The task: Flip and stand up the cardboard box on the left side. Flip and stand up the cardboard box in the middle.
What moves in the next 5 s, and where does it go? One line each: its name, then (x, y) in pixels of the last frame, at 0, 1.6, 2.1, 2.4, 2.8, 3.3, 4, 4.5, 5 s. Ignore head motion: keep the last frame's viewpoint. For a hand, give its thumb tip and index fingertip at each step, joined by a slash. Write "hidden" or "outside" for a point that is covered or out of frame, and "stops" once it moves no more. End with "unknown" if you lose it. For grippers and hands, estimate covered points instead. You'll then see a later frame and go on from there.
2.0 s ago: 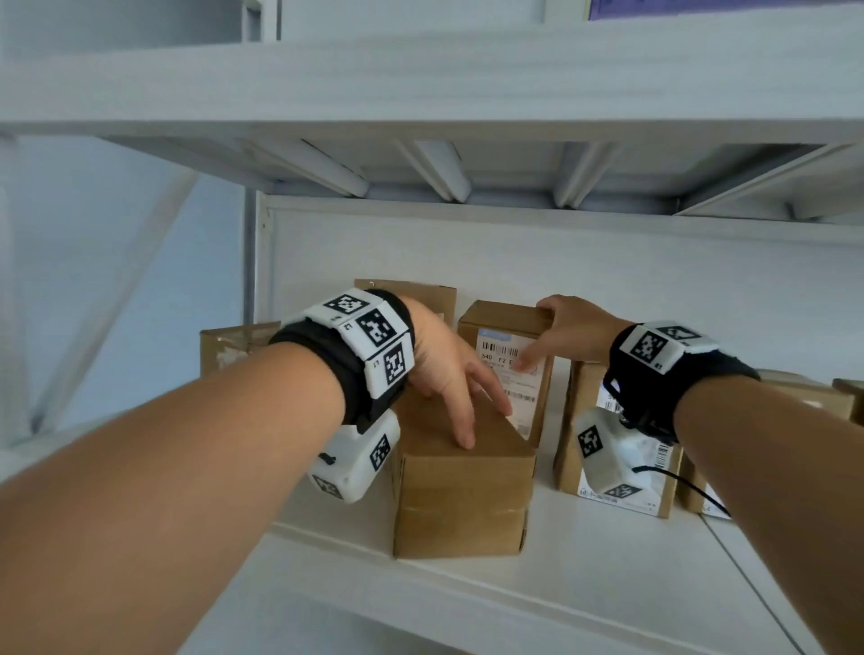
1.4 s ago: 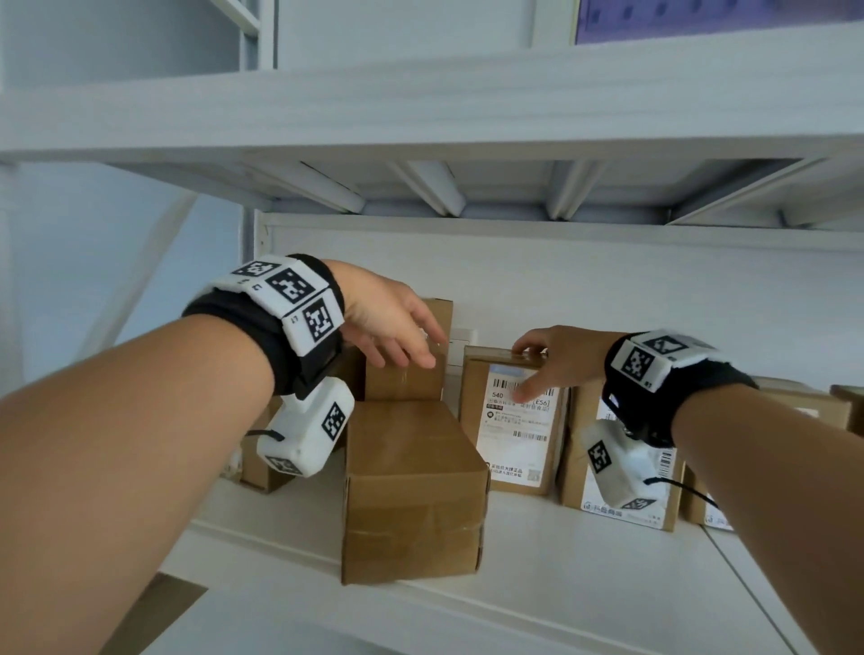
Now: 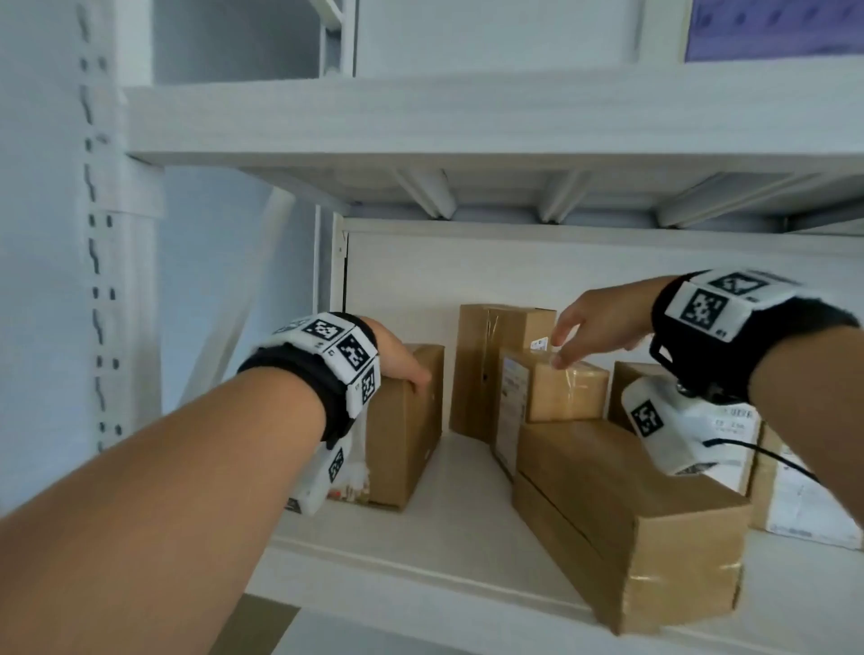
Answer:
oblong cardboard box labelled 540 F2 E5: (628, 520) (628, 520) (628, 520) (628, 520) (628, 520) (628, 520) (606, 512) (645, 444) (615, 421)
large cardboard box labelled 060-060-013-001: (489, 358) (472, 270) (387, 275) (363, 317) (381, 324) (395, 305) stops
cardboard box with torn white label patch: (394, 429) (372, 439) stops
left hand: (429, 388)/(388, 367) (432, 291)/(447, 178) (370, 328)/(386, 211) (387, 275)/(366, 265) (421, 250)/(398, 272) (406, 254)/(386, 277) (409, 237)/(406, 255) (594, 435)/(606, 355) (580, 434)/(586, 347)
right hand: (549, 362)/(555, 343) (524, 305)/(555, 309) (451, 328)/(448, 343) (460, 336)/(453, 327) (528, 371)/(569, 364) (519, 384)/(577, 368) (574, 512)/(613, 436) (661, 390)/(705, 413) (654, 349)/(646, 368)

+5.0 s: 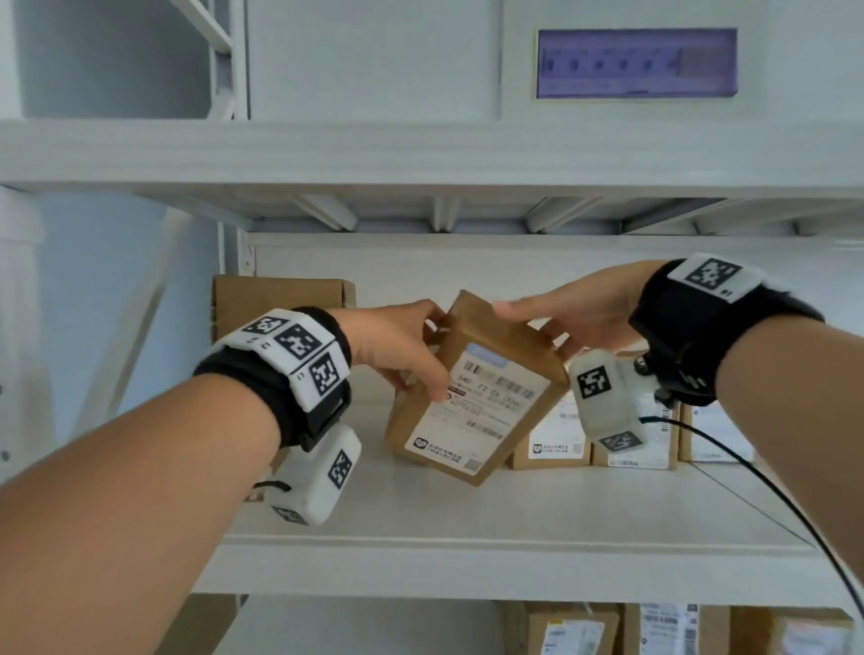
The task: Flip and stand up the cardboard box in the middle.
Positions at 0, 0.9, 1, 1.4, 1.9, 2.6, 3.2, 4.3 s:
small cardboard box with blue-marked label: (430, 390) (430, 390) (430, 390) (461, 404) (463, 409) (439, 420) stops
oblong cardboard box labelled 540 F2 E5: (477, 392) (390, 445) (389, 448) (385, 449) (388, 448) (419, 318) (416, 271) (344, 401)
large cardboard box labelled 060-060-013-001: (281, 300) (281, 300) (281, 300) (281, 300) (281, 300) (281, 300) (281, 300) (255, 322)
left hand: (443, 403)/(454, 335) (381, 405)/(388, 346) (379, 409)/(382, 354) (374, 415)/(375, 357) (380, 412)/(378, 353) (411, 276)/(407, 233) (365, 319)/(328, 250) (313, 337)/(293, 284)
right hand: (480, 330)/(497, 348) (457, 323)/(461, 308) (442, 340)/(446, 313) (429, 355)/(447, 350) (453, 374)/(466, 364) (426, 252)/(416, 248) (430, 269)/(464, 218) (362, 374)/(379, 340)

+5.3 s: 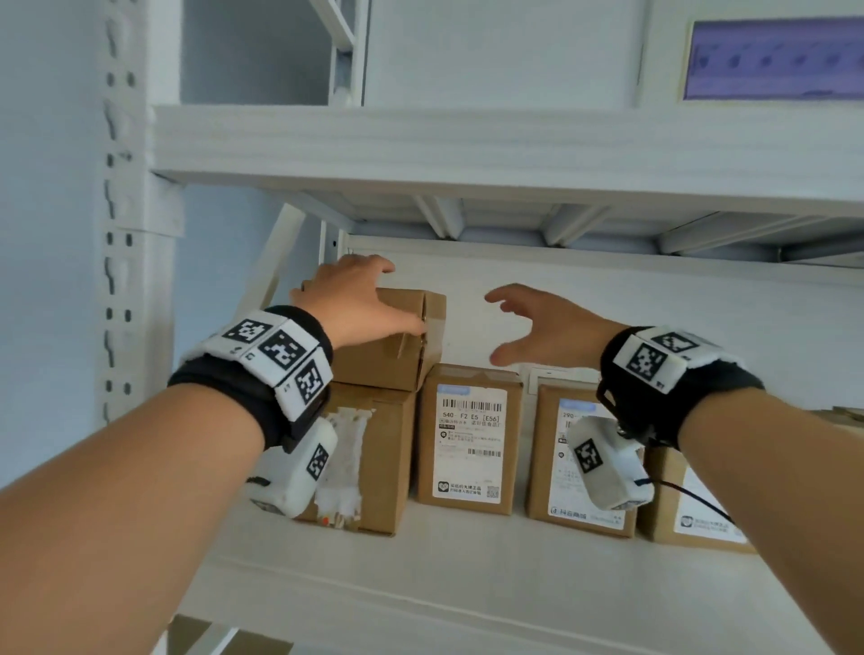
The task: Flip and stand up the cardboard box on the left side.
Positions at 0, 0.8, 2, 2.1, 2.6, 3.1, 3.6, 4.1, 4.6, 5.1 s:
large cardboard box labelled 060-060-013-001: (385, 340) (348, 265) (418, 274) (453, 278) (691, 489) (612, 500) (589, 498) (570, 487) stops
cardboard box with torn white label patch: (358, 456) (358, 456) (358, 456) (358, 456) (358, 456) (372, 441) (374, 398) (374, 413) (369, 414) (369, 418)
left hand: (426, 326)/(393, 262) (319, 321)/(300, 214) (337, 332)/(290, 237) (354, 341)/(307, 235) (503, 354)/(508, 289) (422, 423)/(322, 345) (399, 379)/(320, 284) (442, 333)/(375, 304) (427, 335)/(361, 317) (411, 389)/(357, 340)
right hand: (487, 359)/(482, 297) (389, 346)/(439, 223) (456, 380)/(522, 183) (481, 392)/(557, 187) (705, 450)/(699, 259) (640, 448)/(637, 343) (619, 429)/(629, 338) (597, 425)/(607, 338) (600, 424)/(604, 350) (597, 421)/(604, 351)

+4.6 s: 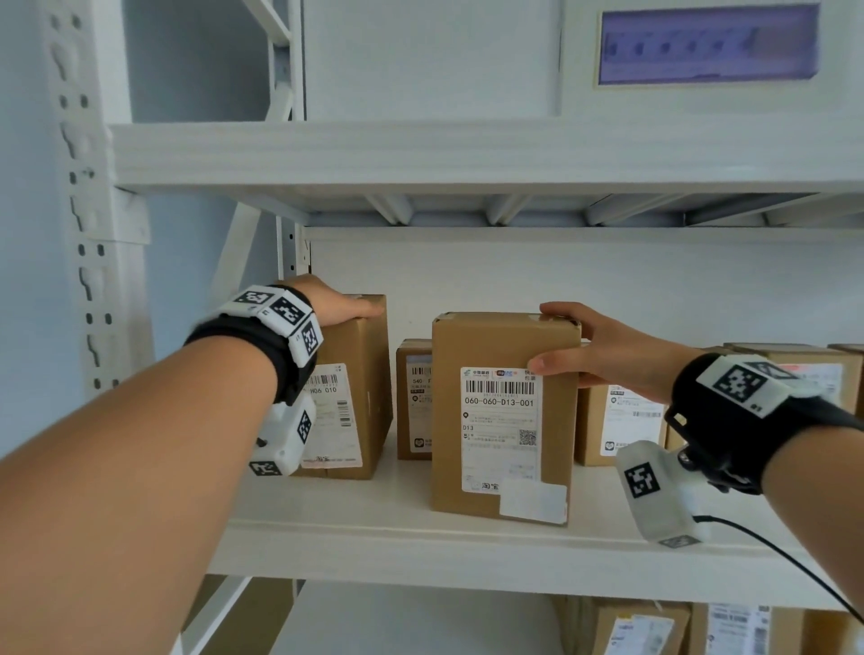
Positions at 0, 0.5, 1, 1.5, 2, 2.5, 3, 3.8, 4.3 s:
large cardboard box labelled 060-060-013-001: (504, 417) (503, 415) (504, 415) (385, 407) (305, 428) (238, 382) (248, 392) (281, 387) (290, 386)
cardboard box with torn white label patch: (340, 389) (340, 392) (366, 386) (373, 402) (384, 424) (384, 424) (349, 387) stops
left hand: (384, 314)/(324, 304) (374, 361)/(323, 324) (361, 370)/(356, 317) (305, 260)/(338, 245) (301, 384)/(341, 303) (211, 316)/(272, 266) (220, 340)/(277, 298) (272, 340)/(318, 301) (294, 327)/(324, 292)
right hand: (526, 371)/(532, 312) (524, 369)/(532, 314) (528, 370)/(531, 314) (411, 340)/(421, 292) (344, 383)/(347, 315) (363, 322)/(358, 283) (366, 332)/(355, 313) (375, 335)/(360, 312) (370, 320)/(372, 299)

